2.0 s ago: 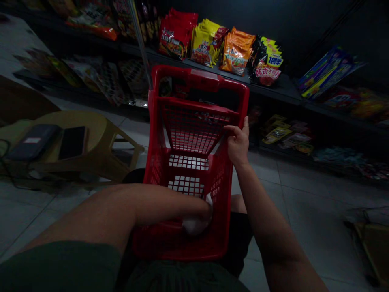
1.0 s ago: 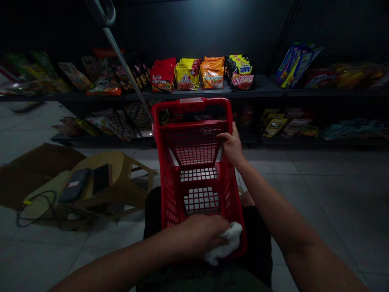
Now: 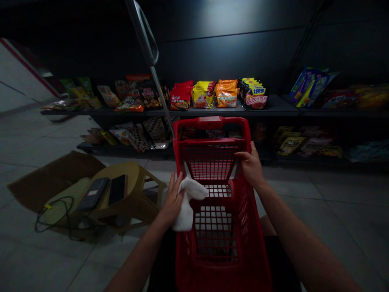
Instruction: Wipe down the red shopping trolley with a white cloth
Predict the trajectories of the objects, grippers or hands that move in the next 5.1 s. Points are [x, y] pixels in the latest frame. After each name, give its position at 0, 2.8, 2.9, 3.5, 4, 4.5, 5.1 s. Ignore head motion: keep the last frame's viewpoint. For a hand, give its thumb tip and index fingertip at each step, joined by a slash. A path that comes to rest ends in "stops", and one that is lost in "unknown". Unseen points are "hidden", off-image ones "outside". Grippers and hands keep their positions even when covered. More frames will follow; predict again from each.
red shopping trolley: [216, 199] [226, 166] [226, 166] [221, 165] [218, 166] stops
white cloth: [188, 201] hidden [176, 209] [177, 185] [183, 197] [183, 194] [182, 193]
right hand: [244, 161]/[236, 155] [214, 204]/[226, 198] [214, 203]/[226, 198] [212, 203]/[223, 196] [204, 208]/[212, 203] [208, 207]/[216, 200] [205, 208]/[216, 202]

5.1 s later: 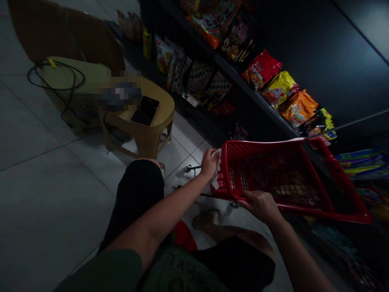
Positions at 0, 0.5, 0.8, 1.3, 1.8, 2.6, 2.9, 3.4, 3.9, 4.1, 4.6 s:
white cloth: [216, 169] [215, 180] [214, 187] [208, 184] [207, 173] [209, 204] [210, 193] [214, 195] [206, 197] [213, 199] [207, 184]
right hand: [237, 201]/[245, 201] [238, 195]/[245, 196] [239, 198]/[245, 198] [237, 201]/[245, 201] [234, 201]/[243, 201] [231, 197]/[242, 198] [228, 189]/[239, 190] [228, 187]/[238, 188] [229, 185]/[239, 187] [228, 181]/[238, 183] [228, 165]/[229, 157]

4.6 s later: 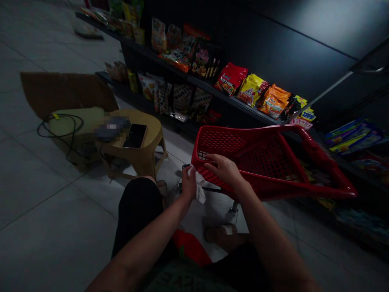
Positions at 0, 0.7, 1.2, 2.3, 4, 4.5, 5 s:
white cloth: [199, 187] [215, 171] [218, 160] [225, 159] [192, 164] [198, 172] hidden
left hand: [194, 168]/[192, 168] [215, 163]/[213, 162] [219, 154]/[218, 151] [230, 161]/[231, 158] [191, 150]/[187, 148] [195, 153]/[192, 152] unknown
right hand: [208, 164]/[210, 158] [261, 171]/[262, 172] [253, 173]/[251, 171] [308, 179]/[304, 188] [306, 183]/[307, 192] [307, 183]/[306, 191] [310, 184]/[309, 192]

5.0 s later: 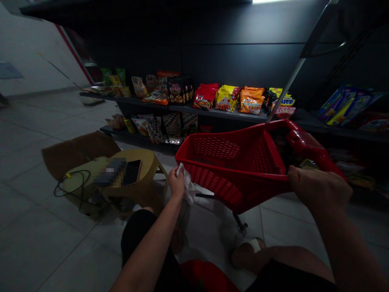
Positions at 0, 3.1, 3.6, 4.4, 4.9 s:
red shopping trolley: [243, 165] [249, 172] [246, 169] [241, 168] [241, 170]
white cloth: hidden hidden [205, 195] [226, 205] [218, 193]
right hand: [294, 169]/[301, 178] [235, 180]/[245, 183] stops

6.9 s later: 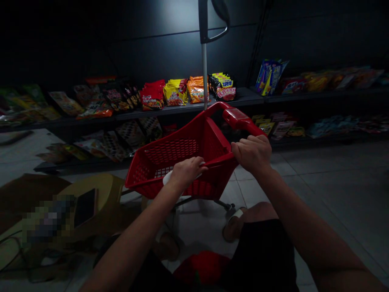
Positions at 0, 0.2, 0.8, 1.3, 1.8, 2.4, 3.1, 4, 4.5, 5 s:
white cloth: [170, 178] [203, 170] [221, 167] [146, 185] [147, 180] [175, 170] [184, 183] [194, 179] [191, 190] [189, 201]
left hand: [206, 169]/[203, 163] [220, 161]/[218, 150] [226, 163]/[222, 155] [147, 182]/[149, 181] [160, 178]/[162, 179] [197, 169]/[196, 166] [202, 186]/[212, 179] [215, 189]/[227, 184] unknown
right hand: [233, 144]/[239, 153] [234, 144]/[240, 153] [235, 145]/[241, 154] [236, 146]/[244, 155] [235, 144]/[242, 154] [235, 145]/[243, 154] [223, 146]/[230, 154] [219, 150]/[225, 158] [214, 150]/[222, 157] [210, 149]/[218, 157]

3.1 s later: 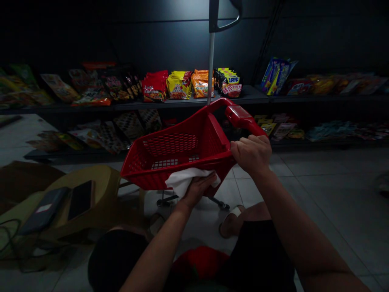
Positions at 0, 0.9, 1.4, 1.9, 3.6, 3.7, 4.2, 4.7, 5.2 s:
red shopping trolley: [188, 148] [193, 149] [194, 146] [190, 147] [172, 153] [171, 151] [166, 143] [178, 134] [174, 134]
white cloth: [187, 179] [198, 176] [194, 187] [191, 197] [176, 195] [177, 194] [174, 142] [203, 150] [195, 161]
left hand: [205, 183]/[217, 177] [219, 187]/[232, 182] unknown
right hand: [233, 143]/[239, 153] [229, 148]/[234, 156] [224, 147]/[231, 155] [219, 146]/[226, 155] [173, 168]/[176, 165] [171, 169]/[173, 166] [198, 149]/[194, 135] [186, 182]/[178, 162] [187, 186]/[180, 170]

